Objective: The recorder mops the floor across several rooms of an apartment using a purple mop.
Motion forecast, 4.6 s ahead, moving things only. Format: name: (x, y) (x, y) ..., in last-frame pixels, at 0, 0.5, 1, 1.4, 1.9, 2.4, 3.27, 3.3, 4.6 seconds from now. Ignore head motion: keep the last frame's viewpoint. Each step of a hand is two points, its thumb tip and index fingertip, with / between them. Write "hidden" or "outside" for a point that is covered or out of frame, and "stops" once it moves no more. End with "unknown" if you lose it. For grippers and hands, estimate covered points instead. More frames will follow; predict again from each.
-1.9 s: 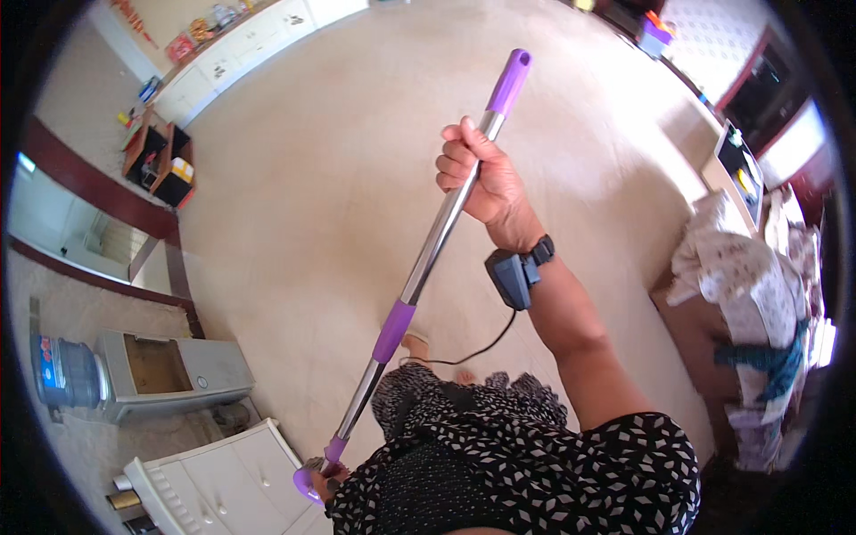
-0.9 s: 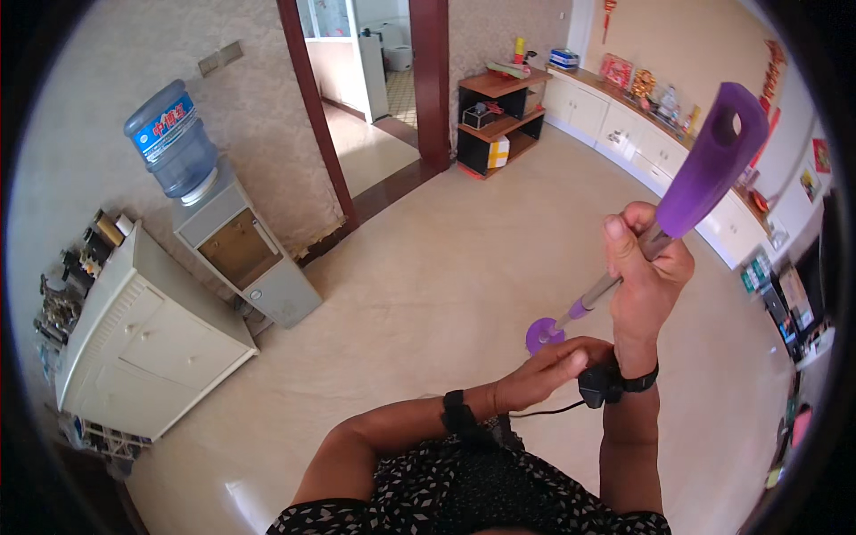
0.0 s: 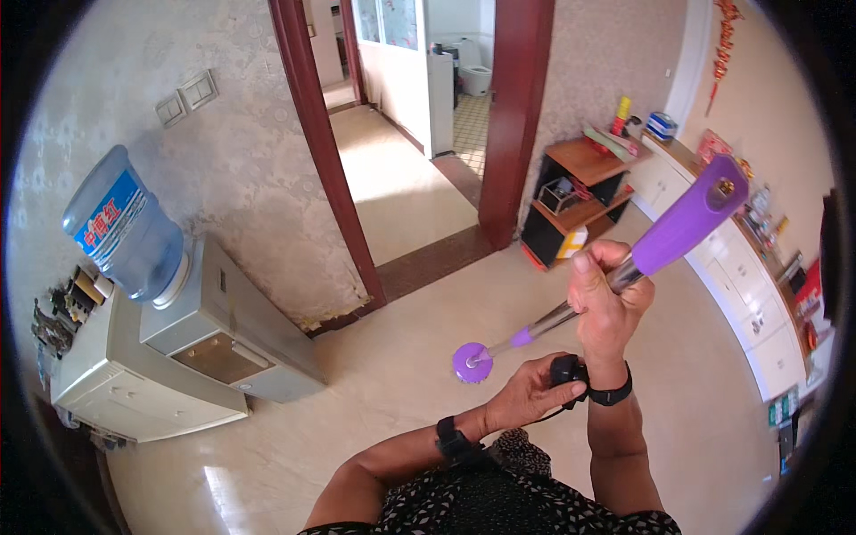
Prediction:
purple spin mop: (523, 337) (486, 132) (449, 84) (433, 74) (405, 71) (398, 72) (353, 50) (351, 51) (322, 45)
left hand: (580, 388)/(586, 374) (390, 262)/(389, 262) (354, 344)/(358, 352) (363, 303)/(370, 314) (387, 256)/(393, 265) (324, 158)/(324, 163) (323, 132)/(324, 135) (323, 131)/(323, 135) (310, 98)/(311, 102)
right hand: (586, 253)/(585, 273) (515, 97)/(517, 102) (479, 50)/(479, 51) (456, 44)/(458, 46) (417, 46)/(418, 47) (411, 38)/(411, 39) (363, 34)/(364, 35) (362, 34)/(362, 34) (330, 33)/(331, 34)

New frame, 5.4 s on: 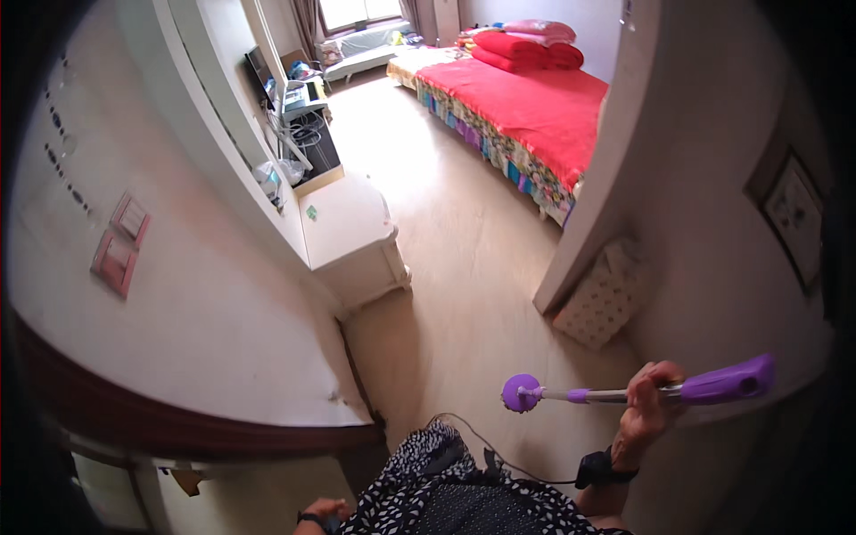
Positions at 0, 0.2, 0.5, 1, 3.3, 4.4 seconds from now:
purple spin mop: (578, 396) (563, 311) (526, 174) (477, 84) (361, 35) (364, 62)
left hand: (344, 493)/(346, 500) (362, 473)/(362, 481) (385, 344)/(388, 354) (397, 300)/(400, 308) (333, 120)/(334, 123) (359, 70)/(360, 73)
right hand: (646, 382)/(656, 371) (626, 296)/(635, 290) (602, 136)/(605, 135) (509, 60)/(512, 60) (368, 26)/(370, 27) (377, 52)/(379, 54)

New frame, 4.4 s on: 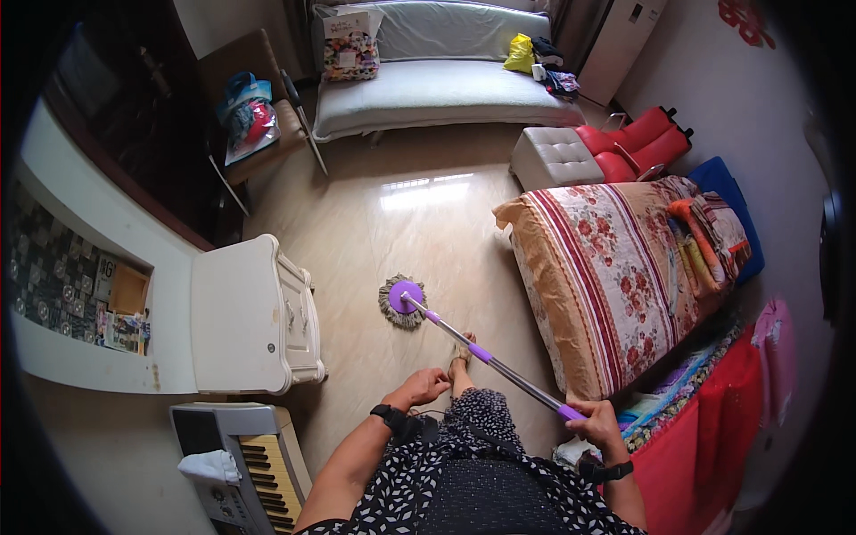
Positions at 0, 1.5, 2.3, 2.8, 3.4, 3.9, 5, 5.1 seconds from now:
purple spin mop: (480, 353) (382, 185) (345, 193) (267, 185) (293, 192) (363, 178) (386, 134) (376, 129)
left hand: (447, 384)/(444, 379) (410, 191)/(411, 196) (398, 171)/(402, 172) (302, 181)/(304, 186) (339, 180)/(342, 182) (416, 180)/(419, 181) (422, 154)/(419, 159) (409, 150)/(402, 162)
right hand: (568, 426)/(567, 407) (460, 180)/(458, 178) (437, 155)/(425, 156) (326, 176)/(323, 176) (371, 163)/(357, 165) (453, 149)/(436, 148) (442, 159)/(435, 152) (429, 154)/(421, 148)

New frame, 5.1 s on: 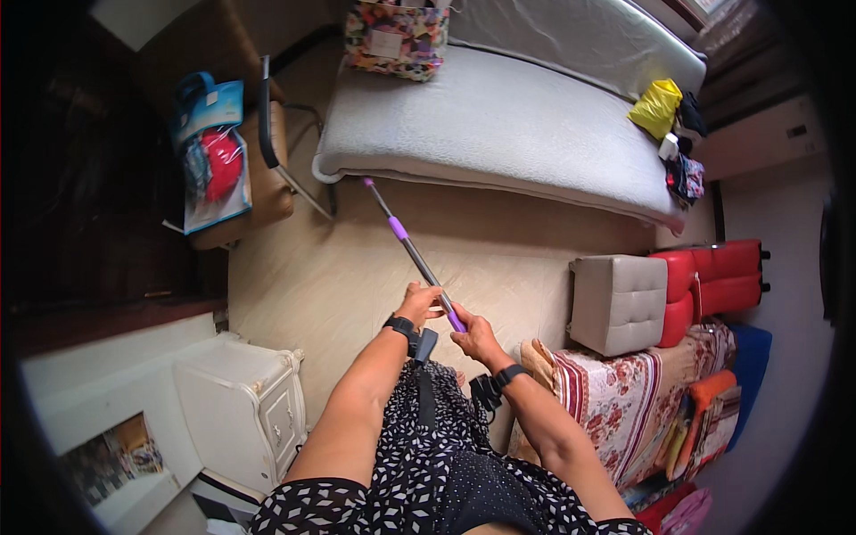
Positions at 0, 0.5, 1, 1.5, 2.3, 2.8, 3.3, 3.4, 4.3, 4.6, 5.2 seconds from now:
purple spin mop: (397, 229) (444, 279) (554, 317) (588, 337) (430, 302) (524, 318) (632, 270) (645, 259) (590, 299) (552, 320) (492, 451)
left hand: (439, 291)/(426, 288) (479, 321)/(480, 323) (563, 362)/(564, 368) (586, 383)/(582, 384) (453, 331)/(457, 334) (525, 362)/(523, 369) (569, 278)/(559, 295) (542, 259)/(534, 274) (474, 290)/(473, 294) (530, 360)/(519, 367) (464, 491)/(454, 488)
right hand: (461, 342)/(455, 311) (522, 401)/(518, 368) (573, 440)/(583, 417) (584, 457)/(594, 436) (516, 411)/(502, 376) (544, 452)/(552, 428) (577, 301)/(581, 300) (595, 287)/(598, 292) (536, 374)/(551, 358) (496, 416)/(514, 398) outside/(442, 522)

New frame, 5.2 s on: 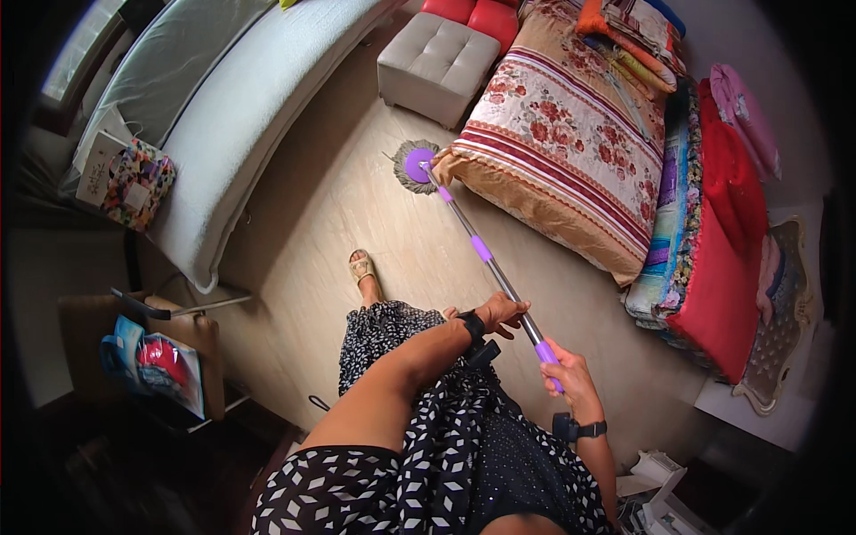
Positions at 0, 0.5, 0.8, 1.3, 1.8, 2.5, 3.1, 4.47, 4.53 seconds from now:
purple spin mop: (481, 249) (531, 332) (490, 290) (334, 317) (347, 310) (461, 226) (571, 307) (467, 301) (452, 299)
left hand: (525, 300)/(521, 309) (559, 350)/(558, 353) (520, 302)/(515, 301) (377, 292)/(384, 296) (376, 301)/(379, 299) (480, 254)/(479, 255) (569, 328)/(566, 332) (454, 292)/(453, 294) (433, 287)/(434, 289)
right hand: (544, 368)/(546, 343) (609, 450)/(614, 425) (586, 407)/(586, 380) (468, 303)/(439, 301) (461, 290)/(440, 292) (525, 357)/(523, 324) (631, 408)/(631, 386) (565, 357)/(565, 351) (546, 355)/(546, 349)

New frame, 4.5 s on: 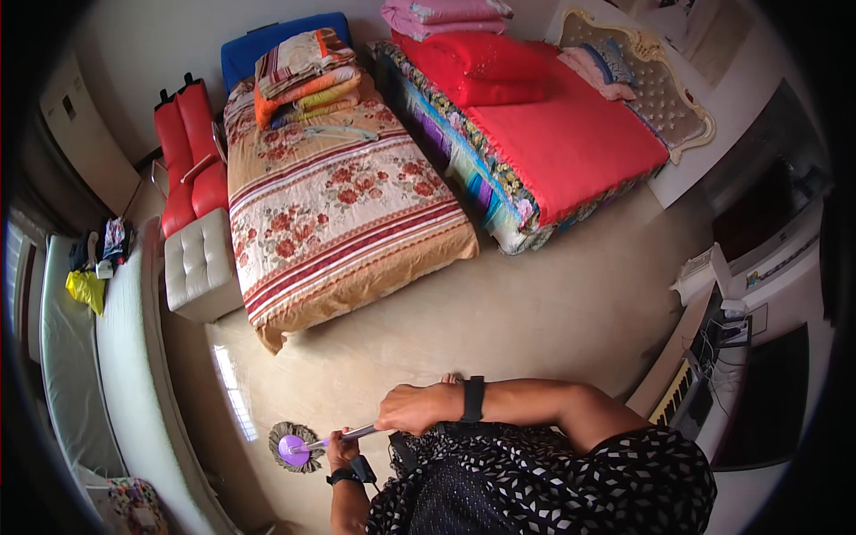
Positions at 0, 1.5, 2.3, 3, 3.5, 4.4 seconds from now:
purple spin mop: (330, 440) (494, 298) (378, 509) (427, 340) (456, 278) (507, 399)
left hand: (337, 430)/(339, 431) (518, 275)/(520, 276) (375, 474)/(378, 471) (434, 305)/(435, 306) (462, 243)/(455, 262) (484, 361)/(483, 362)
right hand: (402, 426)/(396, 423) (612, 242)/(590, 240) (421, 438)/(407, 460) (522, 238)/(498, 256) (570, 212)/(542, 214) (568, 294)/(560, 318)

